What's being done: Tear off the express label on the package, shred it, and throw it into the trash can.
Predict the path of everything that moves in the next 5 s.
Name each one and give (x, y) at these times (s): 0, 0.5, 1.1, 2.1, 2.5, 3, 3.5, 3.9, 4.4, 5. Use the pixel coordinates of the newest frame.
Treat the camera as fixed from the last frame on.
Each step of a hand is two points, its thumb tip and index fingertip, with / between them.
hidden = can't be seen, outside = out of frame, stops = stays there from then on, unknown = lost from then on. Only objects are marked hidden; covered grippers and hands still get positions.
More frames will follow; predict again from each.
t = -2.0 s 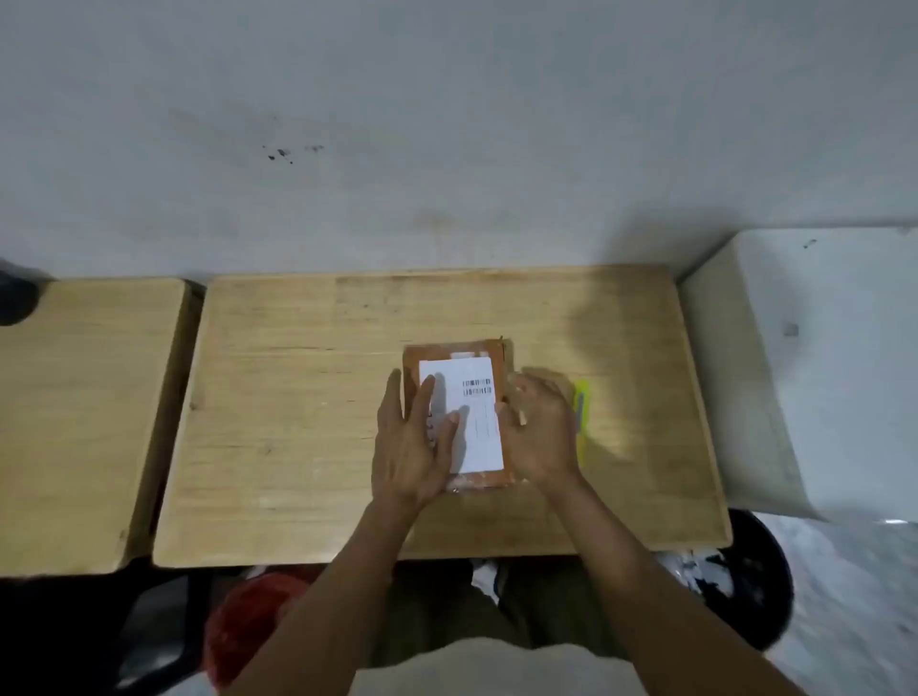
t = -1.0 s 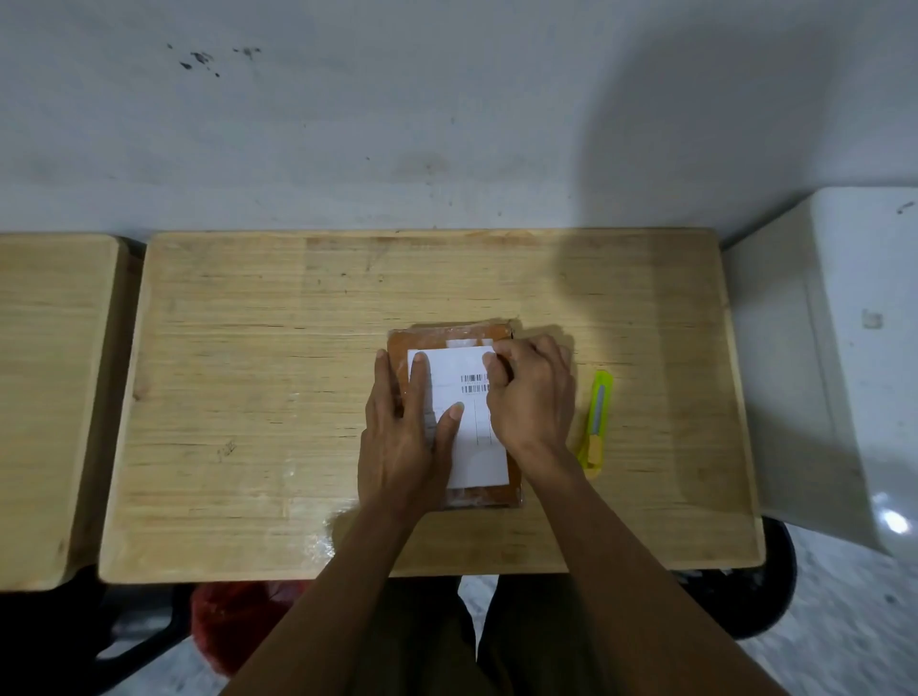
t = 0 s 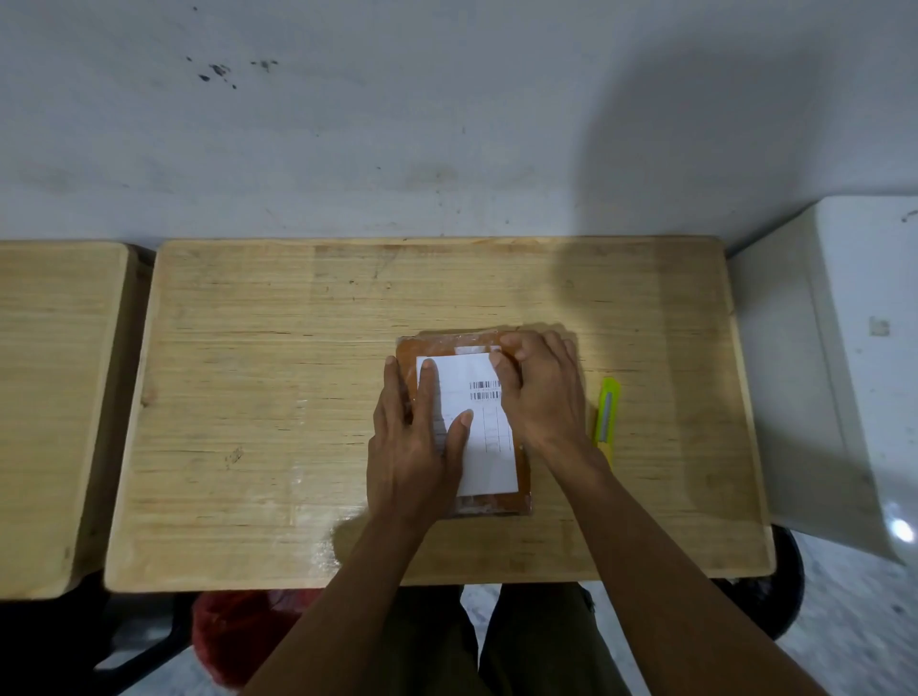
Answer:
white shipping label: (466, 423) (466, 424) (466, 425) (470, 432) (472, 432) (467, 432) (468, 438) (470, 447) (468, 460) (477, 424)
left hand: (466, 418)/(422, 362) (467, 417)/(423, 362) (466, 417)/(424, 361) (462, 415)/(417, 361) (463, 416)/(423, 362) (456, 441)/(406, 389) (457, 455)/(408, 404) (460, 457)/(410, 407) (461, 458)/(413, 410) (476, 479)/(399, 415)
right hand: (500, 354)/(503, 350) (501, 357)/(503, 368) (497, 369)/(494, 354) (478, 397)/(481, 395) (489, 394)/(491, 404) (491, 393)/(497, 398) (490, 408)/(499, 425) (483, 420)/(489, 433) (479, 441)/(487, 459) (522, 406)/(511, 411)

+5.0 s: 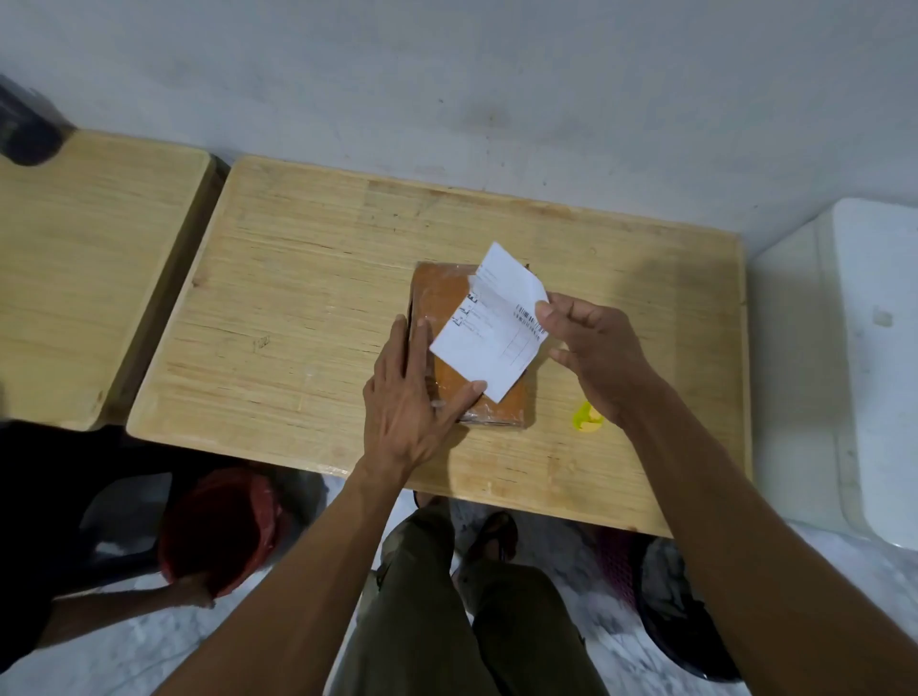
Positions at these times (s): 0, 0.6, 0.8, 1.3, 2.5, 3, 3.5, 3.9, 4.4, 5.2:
white shipping label: (491, 321) (523, 322) (548, 308) (599, 348) (505, 370) (546, 366) (569, 363) (612, 383) (626, 355) (598, 288)
torn white label piece: hidden hidden hidden hidden hidden hidden (684, 373) (666, 386) (686, 364) (858, 417)
left hand: (479, 381)/(421, 316) (444, 359)/(429, 318) (419, 312)/(407, 286) (542, 326)/(478, 266) (500, 332)/(466, 312) (547, 300)/(544, 319) (543, 297)/(554, 316) (619, 312)/(608, 328) (602, 297)/(599, 319) (565, 243)/(557, 258)
right hand: (533, 308)/(523, 320) (589, 298)/(575, 331) (631, 290)/(622, 312) (702, 340)/(719, 365) (613, 345)/(606, 344) (640, 323)/(616, 336) (737, 310)/(727, 294) (660, 314)/(648, 325) (678, 294)/(665, 309) outside

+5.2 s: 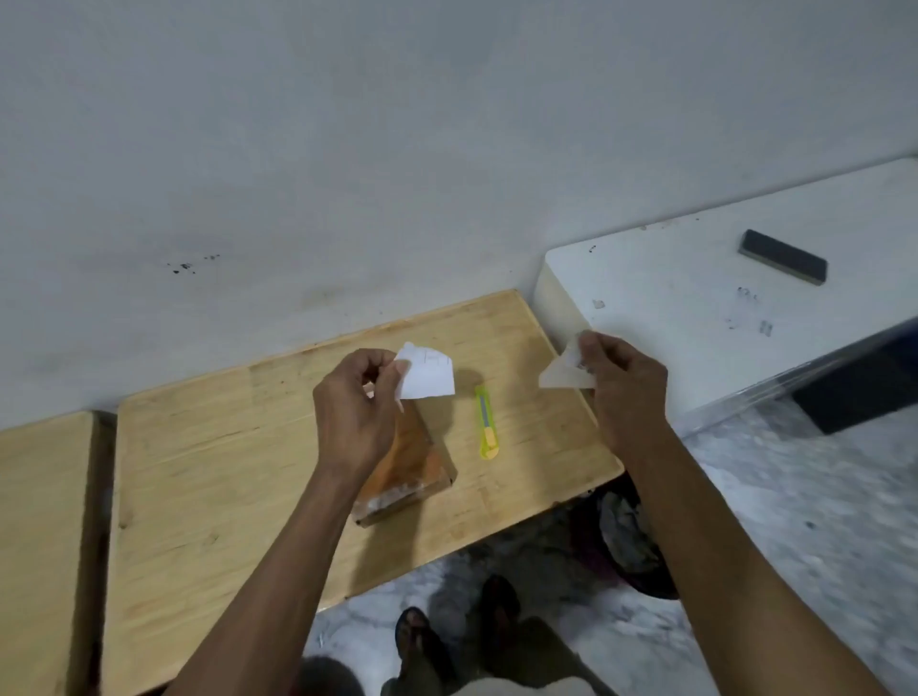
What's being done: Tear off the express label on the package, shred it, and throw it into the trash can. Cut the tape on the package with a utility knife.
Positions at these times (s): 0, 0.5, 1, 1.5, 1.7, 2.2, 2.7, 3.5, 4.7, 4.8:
white shipping label: (425, 372) (651, 410) (770, 496) (750, 466) hidden hidden hidden hidden hidden hidden
torn white label piece: (568, 369) (797, 457) (816, 517) (784, 490) hidden hidden hidden hidden hidden hidden
yellow-green utility knife: (486, 422) (486, 422) (486, 422) (486, 422) (486, 422) (486, 422) (486, 422) (485, 420) (458, 385) (453, 379)
left hand: (396, 359)/(398, 367) (633, 390)/(630, 398) (762, 478)/(752, 483) (759, 478)/(748, 471) (781, 475)/(757, 460) (733, 477)/(708, 456) (494, 592)/(466, 564) (403, 436)/(349, 424) (431, 423)/(360, 416) (431, 423)/(360, 415)
right hand: (586, 338)/(579, 341) (819, 431)/(804, 441) (830, 509)/(830, 521) (789, 491)/(793, 501) (807, 476)/(810, 484) (767, 468)/(762, 468) (555, 535)/(552, 516) (487, 409)/(490, 397) (458, 384)/(448, 370) (456, 376)/(445, 367)

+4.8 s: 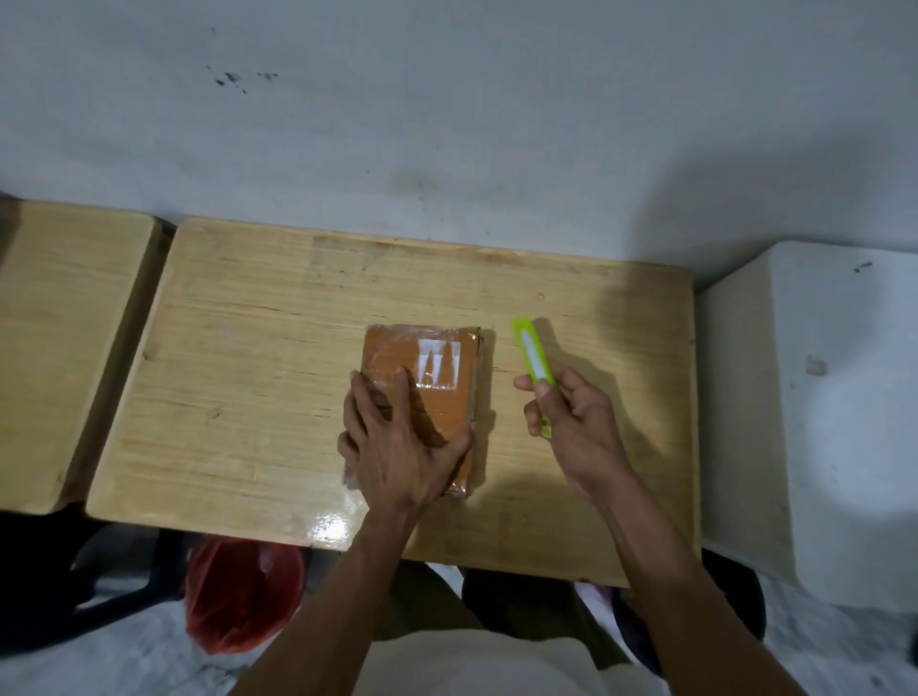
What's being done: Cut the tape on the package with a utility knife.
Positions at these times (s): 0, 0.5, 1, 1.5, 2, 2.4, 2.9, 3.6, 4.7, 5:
yellow-green utility knife: (535, 373) (492, 333) (419, 315) (421, 317) (419, 317) (420, 319) (426, 319) (454, 322) (544, 341) (511, 333)
right hand: (538, 382)/(530, 360) (499, 342)/(493, 334) (425, 308)/(409, 294) (425, 310)/(411, 302) (423, 311)/(408, 296) (424, 311)/(406, 302) (428, 314)/(410, 297) (461, 334)/(454, 316) (554, 343)/(535, 323) (520, 338)/(502, 319)

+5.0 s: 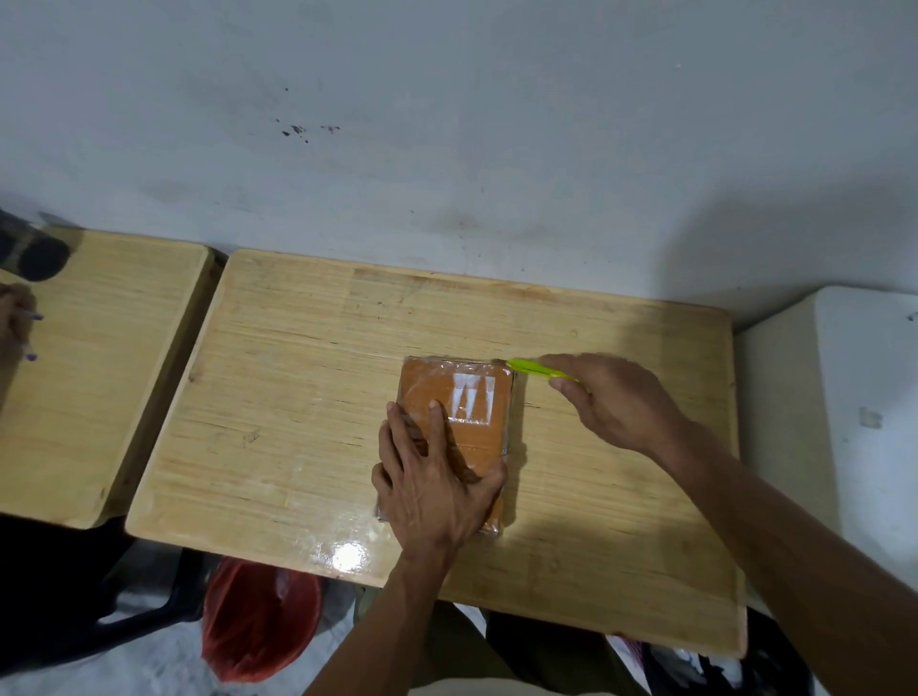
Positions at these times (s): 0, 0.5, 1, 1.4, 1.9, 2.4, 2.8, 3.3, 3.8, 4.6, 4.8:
brown taped cardboard box: (448, 443) (449, 441) (449, 440) (449, 440) (453, 469) (459, 468) (461, 472) (466, 468) (459, 465) stops
yellow-green utility knife: (545, 370) (520, 355) (537, 352) (528, 484) (548, 475) (531, 399) (585, 494) (561, 488) (552, 485) (552, 481) (554, 477)
left hand: (506, 459)/(432, 399) (506, 458)/(431, 398) (495, 436)/(422, 384) (482, 391)/(470, 326) (446, 426)/(433, 366) (438, 483)/(382, 422) (484, 484)/(443, 404) (495, 478)/(475, 403) stops
right hand: (556, 377)/(537, 357) (533, 355)/(515, 336) (544, 363)/(532, 333) (526, 504)/(518, 504) (539, 498)/(525, 497) (540, 415)/(534, 427) (587, 508)/(580, 509) (559, 503)/(570, 464) (550, 504)/(564, 473) (546, 502)/(566, 465) (547, 499)/(569, 463)

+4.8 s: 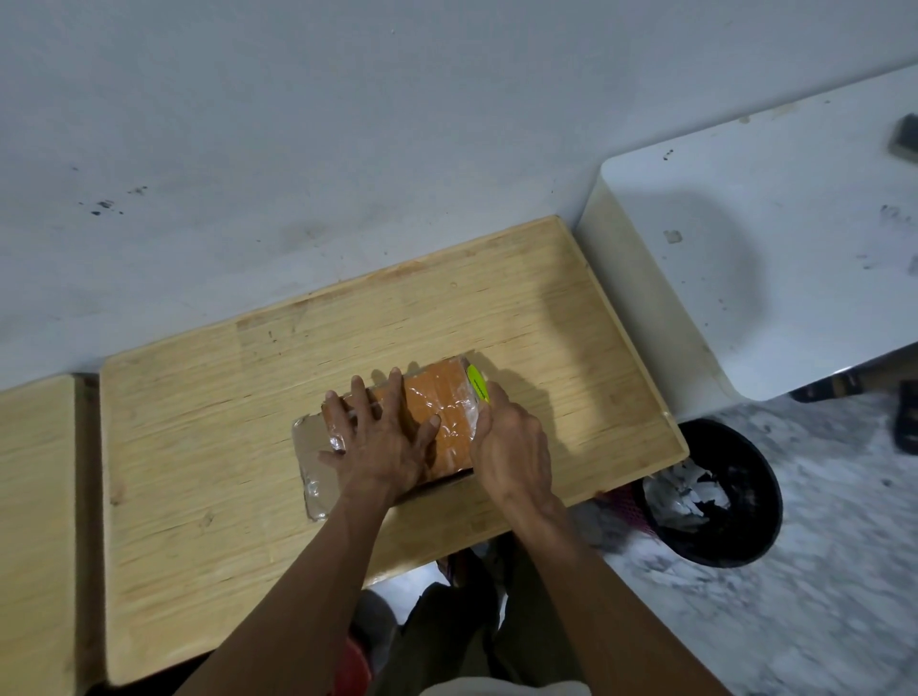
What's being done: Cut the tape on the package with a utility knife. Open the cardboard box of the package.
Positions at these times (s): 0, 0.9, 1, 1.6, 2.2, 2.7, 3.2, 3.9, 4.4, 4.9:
brown taped cardboard box: (403, 428) (403, 429) (403, 431) (407, 434) (413, 435) (414, 435) (413, 433) (403, 422) (395, 387) (401, 398)
yellow-green utility knife: (480, 390) (482, 400) (481, 401) (497, 444) (543, 460) (559, 398) (555, 376) stops
left hand: (438, 416)/(394, 368) (439, 416)/(395, 368) (438, 417)/(393, 368) (437, 420)/(391, 368) (439, 421)/(395, 371) (440, 425)/(395, 375) (424, 433)/(372, 384) (346, 421)/(315, 413) (319, 327)/(290, 332) (405, 420)/(376, 383)
right hand: (483, 410)/(487, 375) (482, 423)/(488, 383) (485, 426)/(489, 386) (504, 463)/(504, 426) (538, 468)/(538, 484) (562, 419)/(555, 381) (560, 382)/(570, 385) (468, 387)/(461, 387) (434, 256)/(421, 289) (438, 399)/(442, 362)

